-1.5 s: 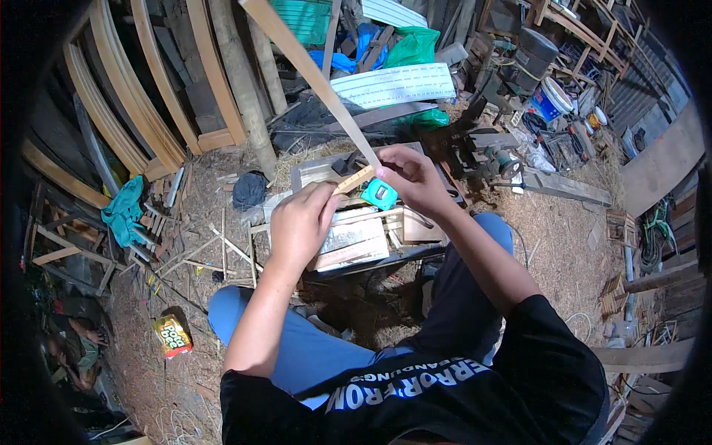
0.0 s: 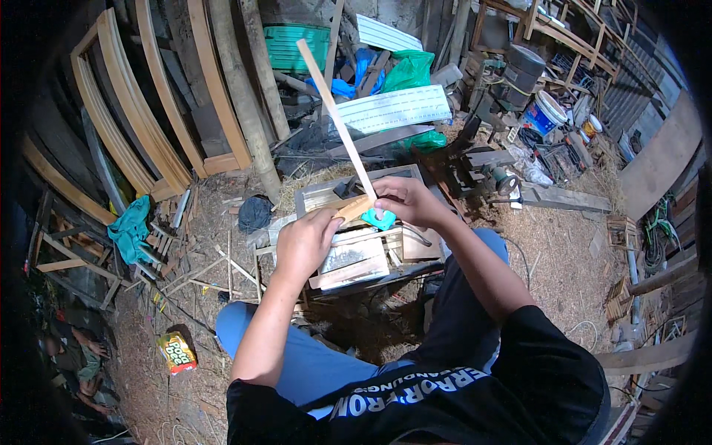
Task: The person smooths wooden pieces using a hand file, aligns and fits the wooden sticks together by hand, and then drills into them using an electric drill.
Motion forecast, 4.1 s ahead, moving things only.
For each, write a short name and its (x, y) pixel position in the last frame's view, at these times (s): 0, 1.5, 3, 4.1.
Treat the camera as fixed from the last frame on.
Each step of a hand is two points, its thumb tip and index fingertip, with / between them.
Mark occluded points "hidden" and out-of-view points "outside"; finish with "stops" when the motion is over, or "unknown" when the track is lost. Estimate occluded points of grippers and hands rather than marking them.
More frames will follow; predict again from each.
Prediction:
long pale wooden stick: (337, 120) (339, 142) (330, 137) (306, 193)
left hand: (339, 219)/(332, 215) (338, 221)/(333, 220) (340, 221)/(335, 220) (360, 217)/(357, 211)
right hand: (374, 203)/(368, 193) (368, 215)/(368, 214) (370, 208)/(368, 207) (402, 200)/(401, 190)

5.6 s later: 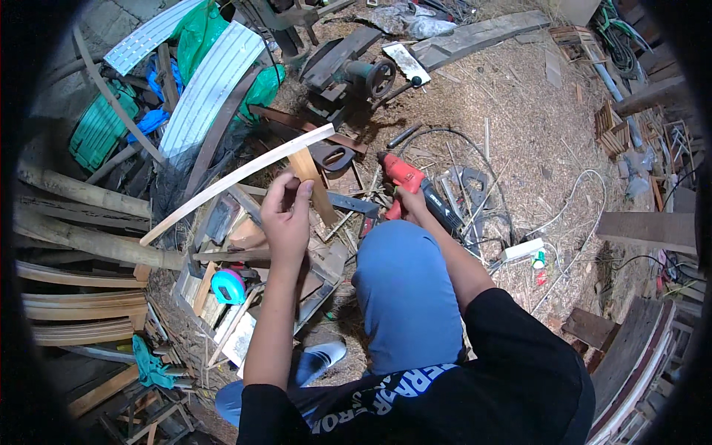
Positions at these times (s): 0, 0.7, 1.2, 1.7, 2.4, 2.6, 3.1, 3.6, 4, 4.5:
long pale wooden stick: (234, 177) (166, 334) (194, 357) (192, 358) (198, 358) (197, 359) stops
short brown wooden piece: (311, 184) (212, 310) (225, 335) (217, 337) stops
red electric drill: (402, 178) (417, 99) (223, 174) (128, 394) (132, 432) (131, 426) (132, 424) (130, 423) (127, 422) (125, 427)
left hand: (311, 178)/(304, 174) (205, 312)/(196, 303) (220, 336)/(213, 332) (212, 339)/(209, 335) (215, 337)/(209, 331) (215, 339)/(209, 331) (216, 340)/(211, 333) stops
right hand: (400, 184)/(402, 179) (420, 130)/(421, 107) (252, 190)/(234, 106) (120, 436)/(104, 373) outside/(121, 423) outside/(119, 416) outside/(118, 411) outside/(116, 410) outside/(120, 417) outside/(117, 420)

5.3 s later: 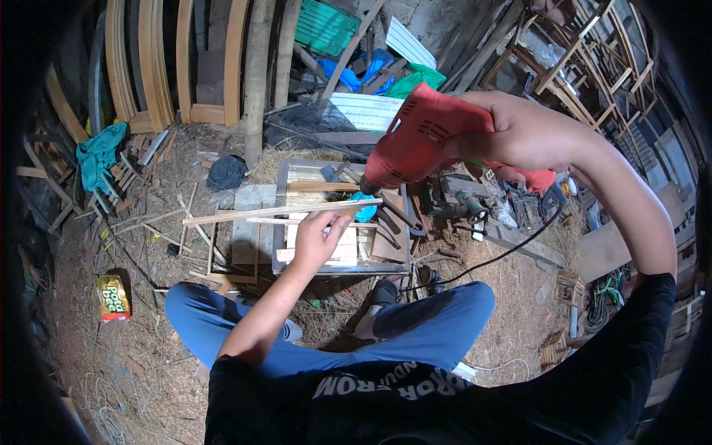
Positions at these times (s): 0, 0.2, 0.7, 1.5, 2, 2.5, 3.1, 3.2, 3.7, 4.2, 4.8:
right hand: (451, 154)/(433, 133) (452, 151)/(430, 131) (445, 152)/(428, 139) (446, 149)/(428, 135) (446, 148)/(429, 134) (445, 151)/(427, 136) (443, 149)/(430, 139) (443, 149)/(430, 139) (440, 149)/(434, 141) (437, 145)/(431, 142) (433, 144)/(434, 144)

